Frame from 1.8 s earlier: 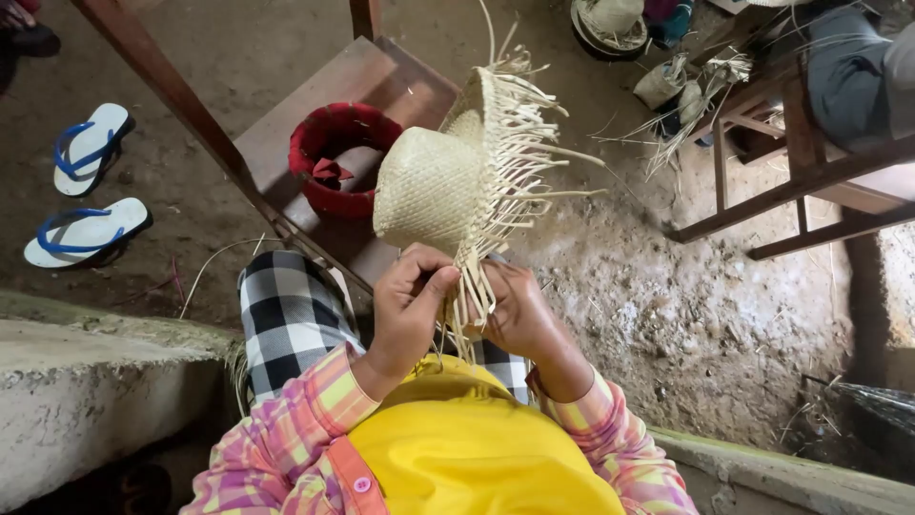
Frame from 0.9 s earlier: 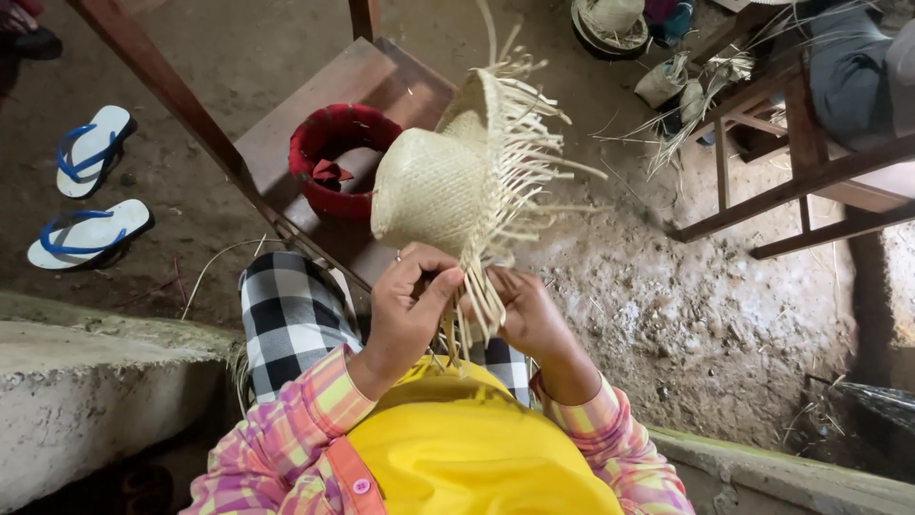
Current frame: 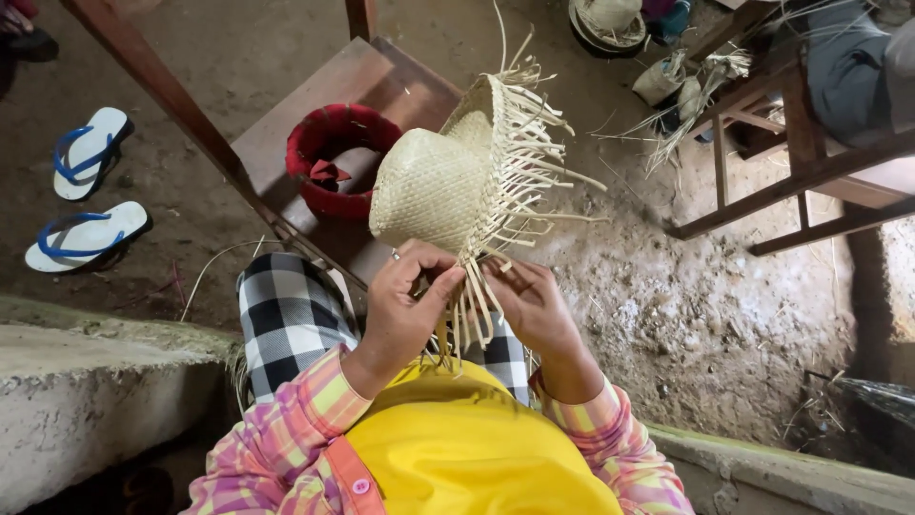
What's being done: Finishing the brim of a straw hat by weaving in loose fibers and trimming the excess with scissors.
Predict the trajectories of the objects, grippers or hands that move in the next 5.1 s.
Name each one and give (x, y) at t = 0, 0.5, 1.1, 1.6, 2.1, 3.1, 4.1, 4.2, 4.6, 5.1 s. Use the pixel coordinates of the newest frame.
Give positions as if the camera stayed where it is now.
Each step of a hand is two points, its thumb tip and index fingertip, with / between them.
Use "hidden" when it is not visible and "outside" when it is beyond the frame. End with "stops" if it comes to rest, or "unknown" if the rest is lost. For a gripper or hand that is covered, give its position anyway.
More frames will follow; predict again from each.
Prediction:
left hand: (464, 269)/(457, 267) (454, 265)/(457, 278) (459, 272)/(459, 277) (464, 269)/(465, 271) (459, 271)/(459, 277) (466, 274)/(460, 273) (458, 272)/(460, 282) (461, 274)/(461, 284) (469, 273)/(470, 273) (441, 261)/(445, 271)
right hand: (472, 283)/(477, 303) (466, 298)/(469, 308) (464, 298)/(473, 309) (461, 294)/(461, 296) (488, 292)/(483, 294) (461, 303)/(469, 296) (485, 297)/(483, 285) (479, 297)/(476, 290) (459, 289)/(470, 284) (450, 288)/(453, 296)

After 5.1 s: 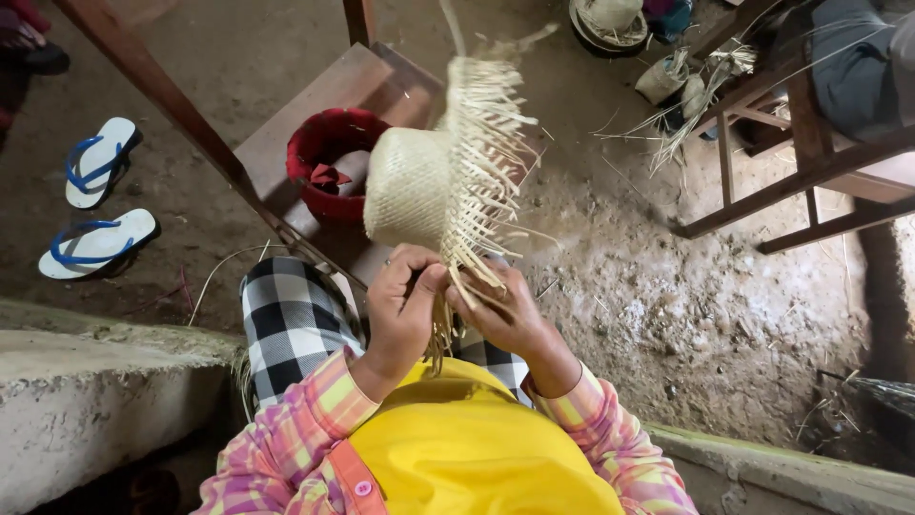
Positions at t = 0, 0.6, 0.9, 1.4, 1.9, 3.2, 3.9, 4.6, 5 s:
woven straw hat with fringed brim: (437, 179) (452, 179) (445, 180) (449, 179) (439, 180) (447, 186) (448, 188) (445, 192) (446, 155)
left hand: (438, 261)/(442, 272) (455, 266)/(449, 263) (451, 267)/(450, 268) (458, 271)/(447, 269) (441, 265)/(440, 271) (456, 271)/(453, 277) (459, 275)/(458, 273) (449, 275)/(451, 287) (459, 282)/(454, 280)
right hand: (448, 288)/(451, 297) (459, 288)/(455, 285) (451, 294)/(454, 293) (454, 301)/(454, 281) (458, 301)/(465, 297) (458, 294)/(461, 299) (470, 307)/(475, 277) (455, 325)/(455, 319) (464, 308)/(456, 293)

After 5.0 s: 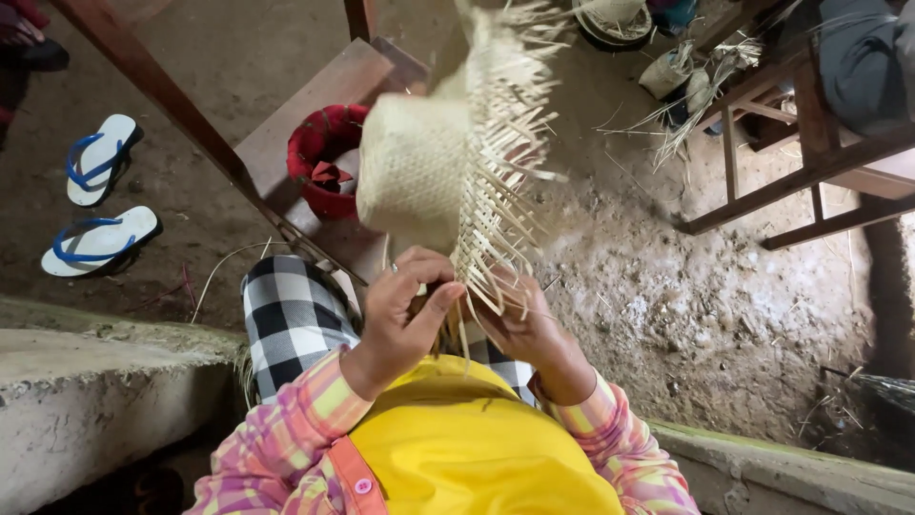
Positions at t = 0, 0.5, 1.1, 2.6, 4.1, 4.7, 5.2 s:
woven straw hat with fringed brim: (448, 154) (465, 178) (463, 181) (459, 188) (459, 193) stops
right hand: (466, 308)/(458, 294) (492, 270)/(487, 269) (473, 298)/(479, 283) (473, 300)/(469, 302) (477, 303)/(481, 307) (466, 304)/(469, 289) (454, 311)/(466, 320)

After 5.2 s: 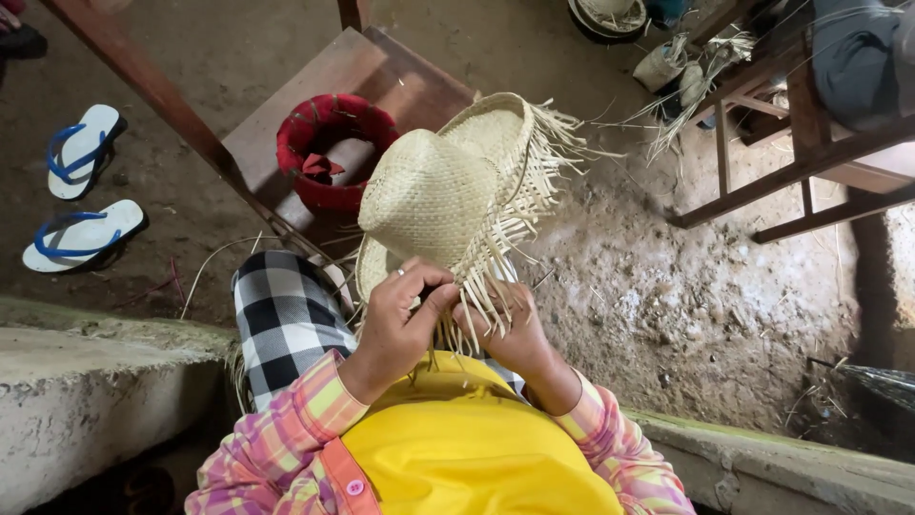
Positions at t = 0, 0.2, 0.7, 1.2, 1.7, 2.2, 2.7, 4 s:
woven straw hat with fringed brim: (450, 187) (451, 189) (438, 204) (436, 223) (445, 227) (448, 234) (441, 225) (438, 231)
left hand: (453, 282)/(455, 291) (454, 287)/(455, 294) (432, 305)/(438, 311) (434, 328)/(437, 329) (438, 337)/(439, 340) (442, 341)/(443, 341) (439, 340)/(437, 342) (435, 332)/(432, 327)
right hand: (452, 306)/(464, 315) (455, 310)/(466, 314) (438, 338)/(456, 341) (442, 347)/(448, 344) (456, 346)/(457, 333) (446, 362)/(464, 362) (461, 363)/(460, 359) (439, 353)/(441, 352)

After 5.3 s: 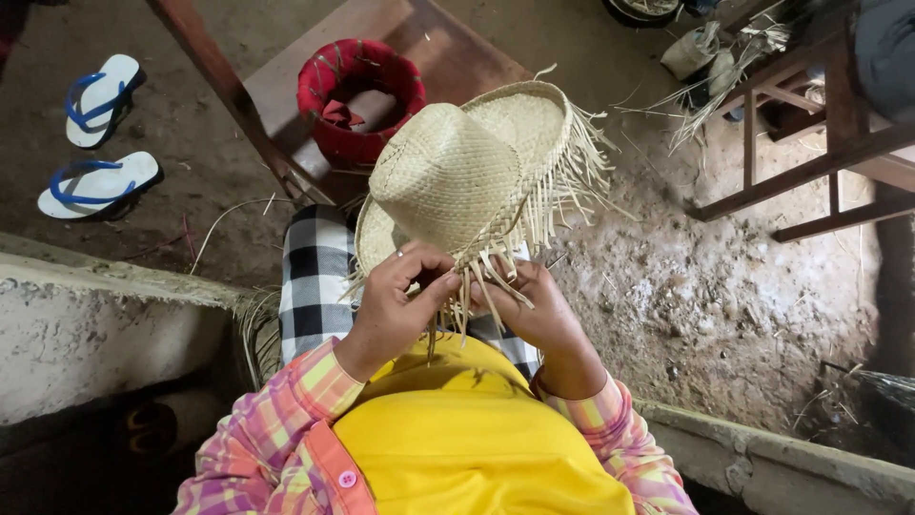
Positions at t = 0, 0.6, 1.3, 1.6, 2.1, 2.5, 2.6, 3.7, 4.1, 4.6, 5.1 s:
left hand: (458, 276)/(458, 269) (452, 272)/(456, 277) (464, 275)/(466, 275) (463, 278)/(463, 271) (448, 265)/(453, 264) (458, 274)/(460, 273) (458, 274)/(461, 277) (460, 275)/(459, 279) (471, 283)/(469, 283) stops
right hand: (463, 288)/(469, 287) (458, 299)/(466, 304) (460, 296)/(476, 306) (450, 295)/(467, 289) (466, 301)/(473, 299) (462, 299)/(473, 295) (469, 303)/(475, 299) (466, 315)/(482, 300) (472, 310)/(478, 294) (492, 308)/(492, 288) (477, 293)/(501, 276)

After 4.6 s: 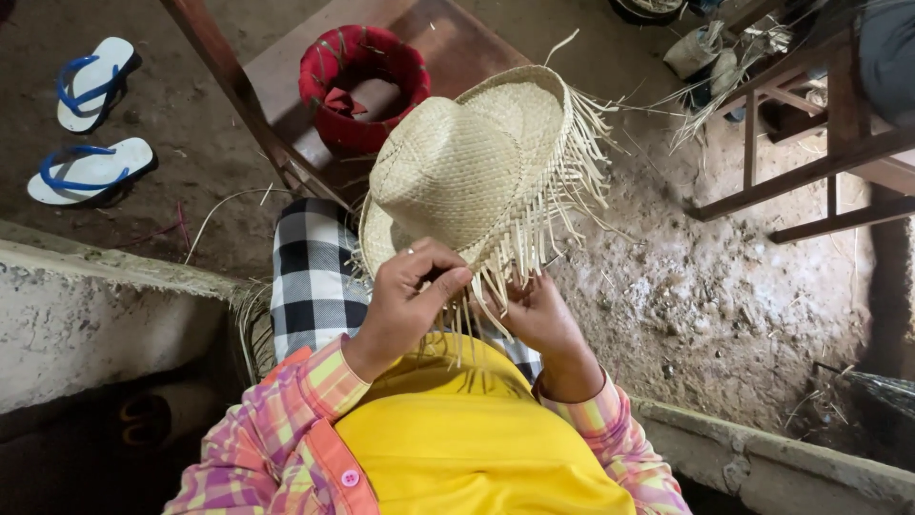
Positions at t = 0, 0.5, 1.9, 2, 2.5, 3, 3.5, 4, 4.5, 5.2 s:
woven straw hat with fringed brim: (463, 169) (464, 172) (470, 151) (467, 155) (472, 159) (466, 161) (466, 167) stops
left hand: (469, 271)/(470, 279) (476, 281)/(475, 278) (474, 268)/(477, 271) (470, 263)/(472, 266) (483, 269)/(481, 262) (480, 268)/(479, 271) (485, 275)/(485, 280) stops
right hand: (493, 303)/(494, 283) (479, 288)/(503, 271) (472, 301)/(489, 285) (469, 303)/(486, 292) (487, 290)/(493, 271) (475, 303)/(491, 281) (470, 301)/(490, 268) (486, 296)/(499, 270) (475, 312)/(487, 289) (468, 298)/(479, 294)

